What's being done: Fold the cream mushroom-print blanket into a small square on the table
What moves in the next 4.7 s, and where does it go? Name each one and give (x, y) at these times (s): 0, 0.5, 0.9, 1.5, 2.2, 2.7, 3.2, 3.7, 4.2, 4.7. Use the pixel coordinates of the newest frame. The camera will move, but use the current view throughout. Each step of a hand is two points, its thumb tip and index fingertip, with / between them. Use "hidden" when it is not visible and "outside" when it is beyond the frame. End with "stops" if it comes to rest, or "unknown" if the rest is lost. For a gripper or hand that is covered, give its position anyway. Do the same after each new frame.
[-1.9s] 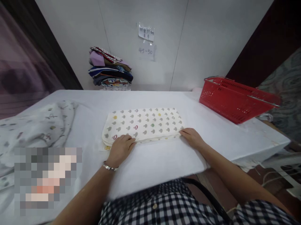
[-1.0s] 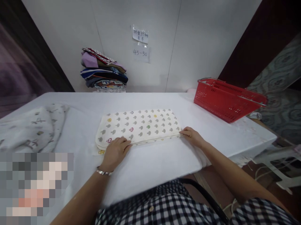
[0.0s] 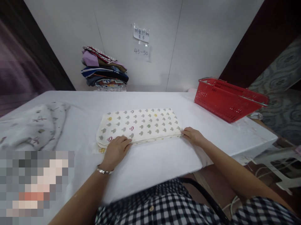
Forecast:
cream mushroom-print blanket: (140, 126) (140, 126) (140, 125) (141, 126) (147, 127) stops
left hand: (131, 144)/(131, 142) (131, 144)/(132, 142) (131, 144)/(132, 142) (131, 144)/(132, 142) (129, 146)/(131, 145) (111, 149)/(114, 147) (110, 151)/(116, 146) (117, 149)/(119, 146) stops

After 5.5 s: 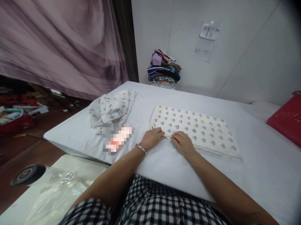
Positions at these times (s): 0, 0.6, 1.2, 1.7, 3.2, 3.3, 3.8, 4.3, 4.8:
cream mushroom-print blanket: (193, 129) (193, 129) (193, 129) (194, 130) (193, 129) (192, 129) (187, 128) stops
left hand: (165, 137)/(163, 135) (165, 139)/(163, 137) (162, 135)/(161, 136) (160, 135)/(161, 137) (168, 119)/(166, 113) (167, 120)/(163, 113) (166, 120)/(164, 114) (173, 113)/(168, 107) (168, 106)/(167, 105)
right hand: (173, 138)/(171, 138) (172, 139)/(171, 139) (171, 138)/(169, 138) (168, 141)/(165, 133) (164, 146)/(162, 134) (164, 147)/(162, 134) (188, 118)/(190, 113) (190, 120)/(191, 114) (191, 116)/(191, 113)

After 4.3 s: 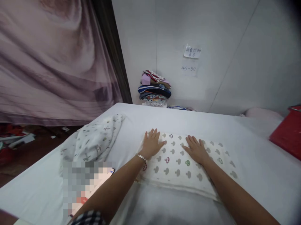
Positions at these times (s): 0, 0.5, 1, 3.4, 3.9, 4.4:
cream mushroom-print blanket: (184, 160) (183, 160) (181, 161) (188, 164) (188, 165) (195, 172)
left hand: (163, 143)/(158, 134) (158, 132)/(158, 129) (158, 135)/(159, 133) (141, 162)/(137, 161) (144, 169)/(143, 165) (153, 180)/(153, 179)
right hand: (184, 147)/(186, 138) (185, 142)/(185, 136) (185, 139)/(183, 137) unknown

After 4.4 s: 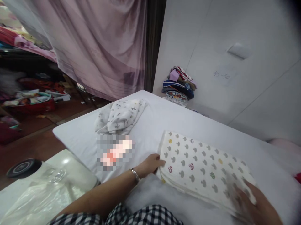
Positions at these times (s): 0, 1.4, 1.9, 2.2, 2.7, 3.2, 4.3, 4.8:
cream mushroom-print blanket: (207, 170) (205, 170) (206, 170) (206, 170) (207, 170) (205, 166) (184, 159) (185, 159)
left hand: (166, 162)/(164, 162) (167, 134)/(169, 129) (167, 132)/(169, 131) (167, 133)/(169, 132) (165, 133)/(165, 134) (170, 139)/(164, 135) (159, 136)/(153, 130) (159, 137)/(154, 131)

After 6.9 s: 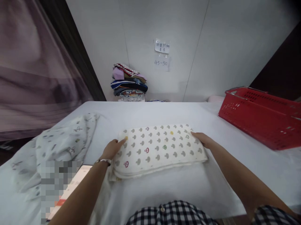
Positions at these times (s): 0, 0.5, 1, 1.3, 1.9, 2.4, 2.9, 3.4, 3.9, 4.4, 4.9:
cream mushroom-print blanket: (160, 148) (158, 139) (157, 139) (158, 140) (154, 140) (155, 140) (155, 139) (160, 138) (161, 140) stops
left hand: (126, 139)/(121, 145) (126, 133)/(121, 137) (127, 149)/(122, 150) (127, 153)/(119, 152) (193, 157)/(192, 149) (199, 142)/(196, 142) (200, 147)/(198, 148) (177, 147)/(175, 144) (137, 146)/(131, 138) (132, 148)/(126, 142) (126, 140)/(119, 142)
right hand: (190, 132)/(189, 136) (188, 125)/(191, 122) (197, 138)/(195, 137) (202, 140)/(202, 139) (205, 149)/(204, 150) (204, 148)/(204, 151) (203, 144)/(202, 142) (202, 148)/(200, 142) (203, 149)/(199, 141) (183, 145)/(184, 137) (158, 136)/(159, 128)

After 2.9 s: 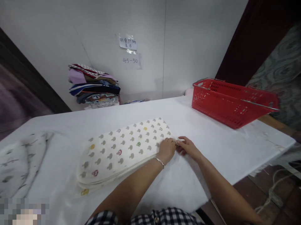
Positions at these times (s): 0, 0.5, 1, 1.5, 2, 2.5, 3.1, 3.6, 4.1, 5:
cream mushroom-print blanket: (128, 148) (134, 145) (135, 147) (135, 147) (137, 147) (136, 147) (135, 148) (132, 148) (145, 139) (148, 139)
left hand: (176, 145)/(175, 146) (152, 151)/(150, 148) (106, 163)/(98, 155) (99, 167)/(91, 160) (90, 159)/(83, 163) (90, 159)/(87, 165) (87, 159)/(90, 161) (98, 142)/(100, 140) (152, 126)/(146, 124) (140, 144)/(136, 136)
right hand: (177, 141)/(178, 139) (178, 144)/(177, 139) (179, 145)/(176, 138) (160, 146)/(161, 137) (132, 143)/(134, 134) (126, 140)/(129, 131) (111, 147)/(116, 137) (109, 138)/(109, 134) (154, 123)/(141, 131) (155, 132)/(154, 123)

